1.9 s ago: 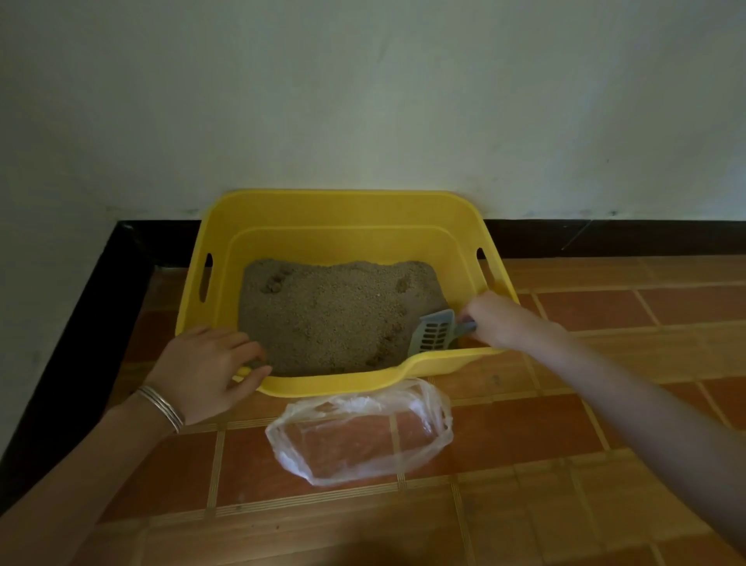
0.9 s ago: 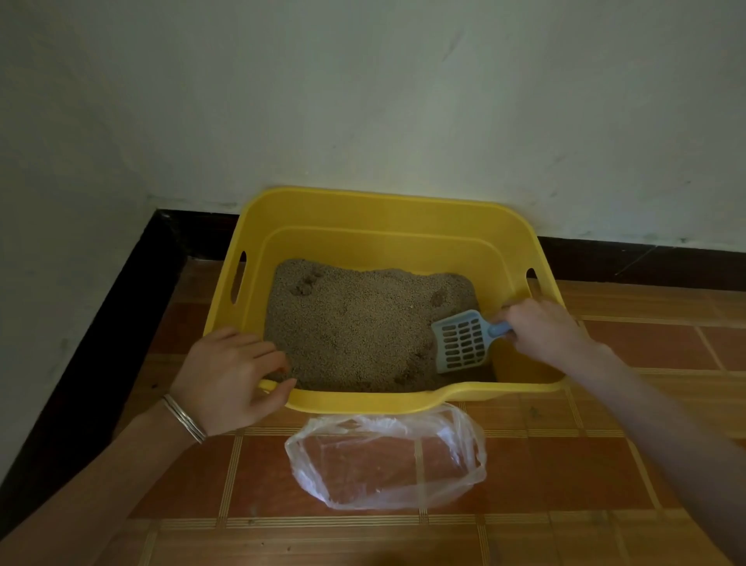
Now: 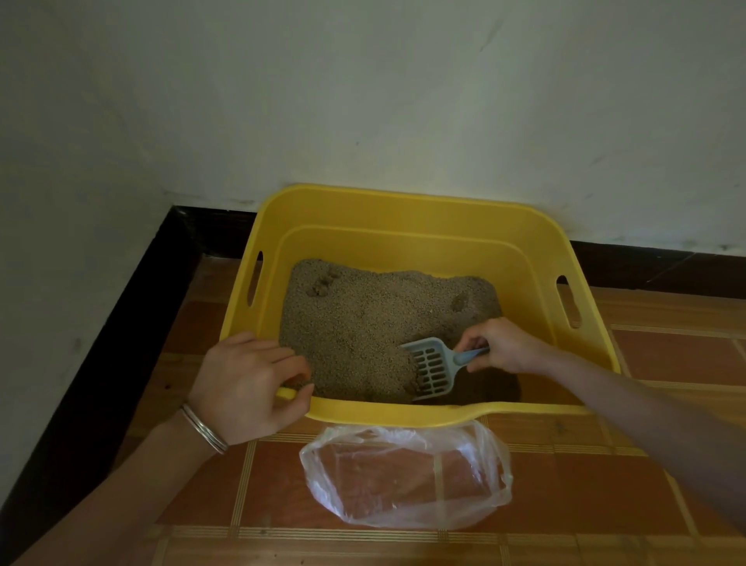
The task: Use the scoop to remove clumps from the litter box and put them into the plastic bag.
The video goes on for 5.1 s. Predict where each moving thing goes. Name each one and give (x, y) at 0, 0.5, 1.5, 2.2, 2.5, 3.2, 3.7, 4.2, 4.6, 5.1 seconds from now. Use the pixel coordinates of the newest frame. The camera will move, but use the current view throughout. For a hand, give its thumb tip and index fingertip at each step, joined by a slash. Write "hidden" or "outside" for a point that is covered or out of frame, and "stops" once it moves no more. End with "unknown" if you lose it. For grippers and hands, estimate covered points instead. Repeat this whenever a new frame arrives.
light blue slotted litter scoop: (436, 365) (429, 343) (432, 362) (417, 467) (407, 464) (411, 457) (433, 460) (455, 333) (472, 342) (436, 342)
left hand: (312, 386)/(301, 391) (312, 385)/(300, 391) (312, 394)/(308, 391) (310, 442)/(317, 402) (308, 443)/(315, 404) (304, 444)/(315, 405) (305, 440)/(315, 401) (311, 366)/(305, 366) (305, 361)/(301, 367) (301, 364)/(304, 368)
right hand: (467, 372)/(456, 357) (470, 355)/(459, 334) (487, 377)/(472, 348) (471, 493)/(454, 459) (473, 481)/(451, 456) (477, 462)/(457, 446) (506, 464)/(483, 447) (513, 355)/(502, 324) (499, 341)/(496, 332) (459, 344)/(454, 331)

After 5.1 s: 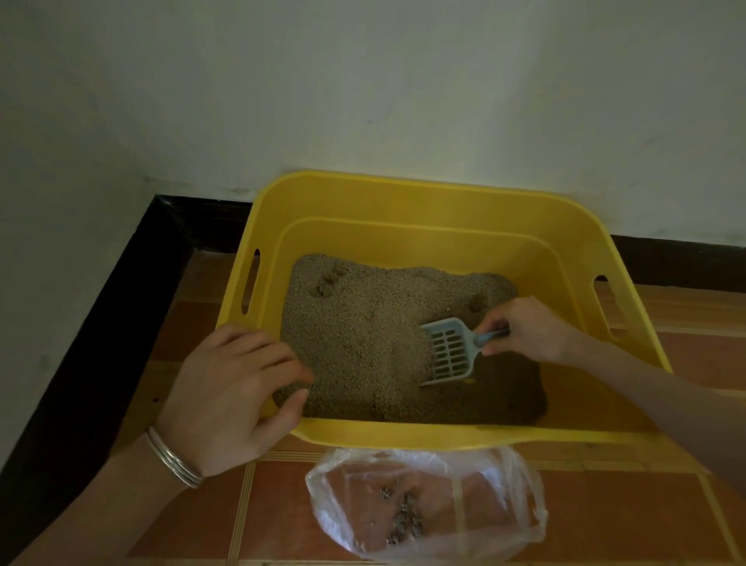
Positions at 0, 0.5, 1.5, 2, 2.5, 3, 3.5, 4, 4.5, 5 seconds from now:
light blue slotted litter scoop: (455, 349) (447, 342) (462, 359) (452, 404) (447, 501) (440, 497) (521, 346) (520, 314) (459, 294) (392, 283)
left hand: (307, 386)/(310, 388) (308, 382)/(307, 392) (312, 389)/(309, 393) (312, 408)/(305, 409) (307, 462)/(315, 418) (306, 465)/(313, 424) (328, 389)/(323, 375) (332, 348)/(324, 350) (321, 354)/(317, 352) (326, 378)/(325, 365)
right hand: (481, 351)/(475, 336) (493, 354)/(484, 334) (517, 383)/(507, 357) (519, 430)/(504, 392) (518, 537)/(506, 510) (510, 513)/(493, 493) (581, 373)/(580, 344) (561, 306)/(567, 309) (485, 292)/(483, 277) (414, 283)/(408, 269)

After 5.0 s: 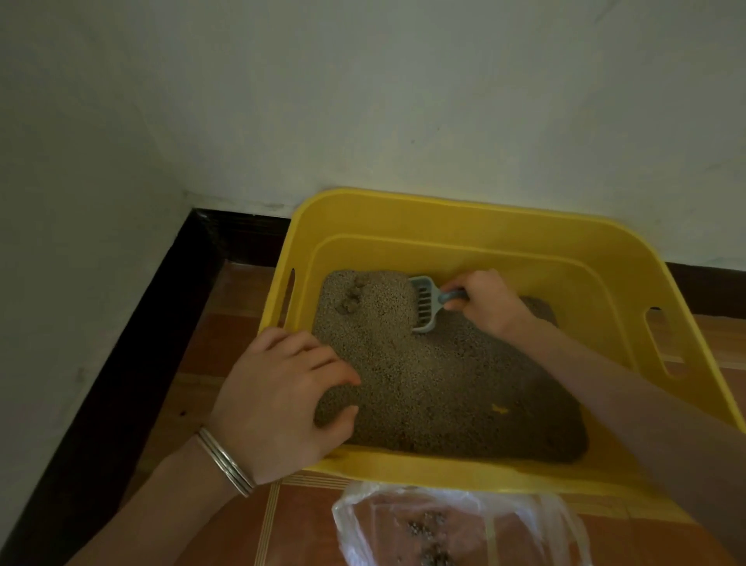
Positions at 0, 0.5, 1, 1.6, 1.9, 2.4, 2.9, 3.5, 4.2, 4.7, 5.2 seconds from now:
light blue slotted litter scoop: (423, 303) (381, 305) (365, 310) (405, 303) (427, 309) (455, 345) (515, 538) (465, 534) (522, 489) (497, 376) (406, 372)
left hand: (362, 409)/(359, 393) (362, 414)/(363, 394) (361, 406)/(360, 393) (357, 396)/(354, 392) (353, 393)/(352, 392) (357, 397)/(351, 399) (352, 525)/(351, 473) (349, 532)/(348, 478) (339, 492)/(331, 449) (338, 437)/(305, 431) (336, 436)/(315, 428)
right hand: (447, 304)/(440, 289) (401, 310)/(400, 294) (402, 316)/(399, 297) (450, 313)/(446, 289) (473, 321)/(466, 296) (510, 362)/(498, 335) outside/(592, 537) outside/(524, 535) (613, 542)/(604, 482) (540, 370)/(524, 348) (426, 363)/(416, 354)

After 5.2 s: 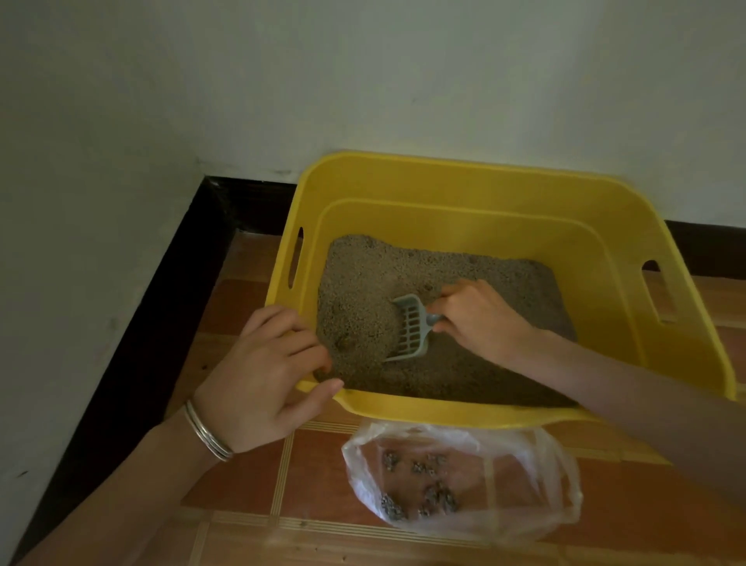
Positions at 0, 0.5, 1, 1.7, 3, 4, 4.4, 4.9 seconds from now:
light blue slotted litter scoop: (409, 327) (373, 320) (381, 308) (366, 335) (371, 289) (461, 368) (475, 470) (464, 463)
left hand: (343, 368)/(325, 368) (342, 366)/(325, 369) (342, 365)/(323, 371) (336, 370)/(324, 373) (335, 357)/(325, 372) (343, 392)/(336, 382) (348, 429)/(340, 391) (344, 433)/(338, 392)
right hand: (428, 318)/(419, 311) (401, 322)/(394, 304) (421, 313)/(414, 292) (401, 333)/(389, 320) (413, 295)/(404, 279) (531, 394)/(515, 355) (543, 501)/(530, 468) (540, 480)/(517, 459)

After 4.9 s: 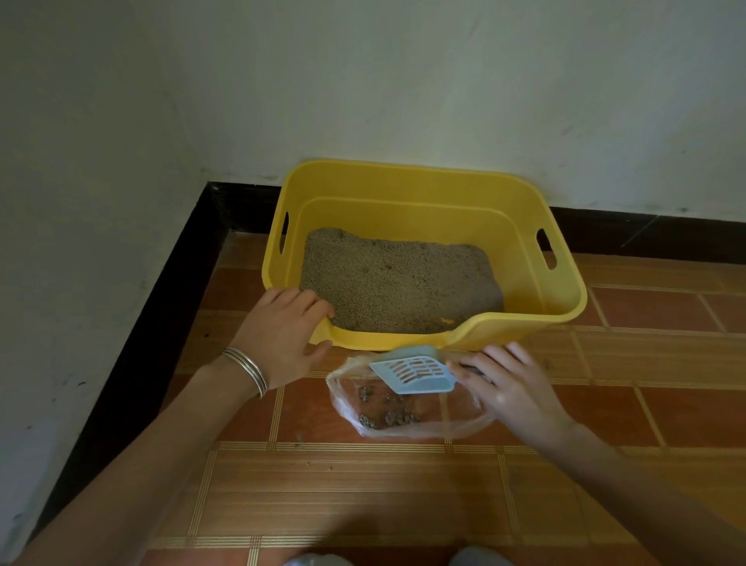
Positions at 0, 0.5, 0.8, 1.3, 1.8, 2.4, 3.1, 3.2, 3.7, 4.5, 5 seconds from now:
light blue slotted litter scoop: (418, 371) (425, 339) (449, 280) (417, 269) (368, 250) (352, 238) (420, 239) (422, 244) (385, 251) (378, 250) (416, 257)
left hand: (329, 342)/(323, 323) (336, 324)/(328, 320) (332, 280)/(322, 298) (325, 291)/(326, 294) (324, 302)/(327, 306) (324, 299)/(330, 300) (324, 288)/(326, 299) (324, 289)/(327, 301) (321, 296)/(331, 302) (325, 285)/(326, 298) (335, 305)/(326, 314)
right hand: (473, 377)/(454, 359) (477, 349)/(466, 332) (488, 292)/(481, 271) (441, 266)/(442, 264) (381, 249)/(379, 242) (375, 245)/(372, 231) (452, 245)/(448, 233) (452, 250)/(448, 237) (409, 245)/(405, 241) (410, 252)/(404, 240) (454, 262)/(447, 246)

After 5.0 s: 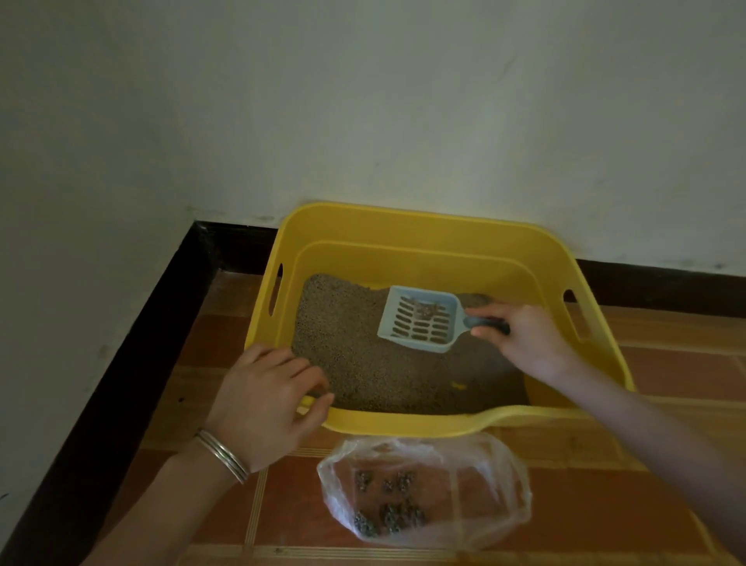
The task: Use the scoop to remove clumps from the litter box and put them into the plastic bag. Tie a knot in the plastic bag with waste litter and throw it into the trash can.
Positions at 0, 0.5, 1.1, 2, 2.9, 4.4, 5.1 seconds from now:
light blue slotted litter scoop: (429, 320) (440, 349) (438, 479) (446, 470) (485, 339) (496, 394) (497, 389)
left hand: (332, 391)/(321, 398) (328, 421)/(328, 409) (326, 454)/(327, 425) (322, 457)/(324, 436) (360, 376)/(344, 374) (342, 433)/(349, 410) (338, 491)/(328, 449)
right hand: (473, 330)/(465, 309) (493, 369)/(482, 341) (496, 501)/(479, 465) (507, 489)/(489, 466) (530, 358)/(524, 335) (532, 405)/(521, 383) (495, 494)/(498, 452)

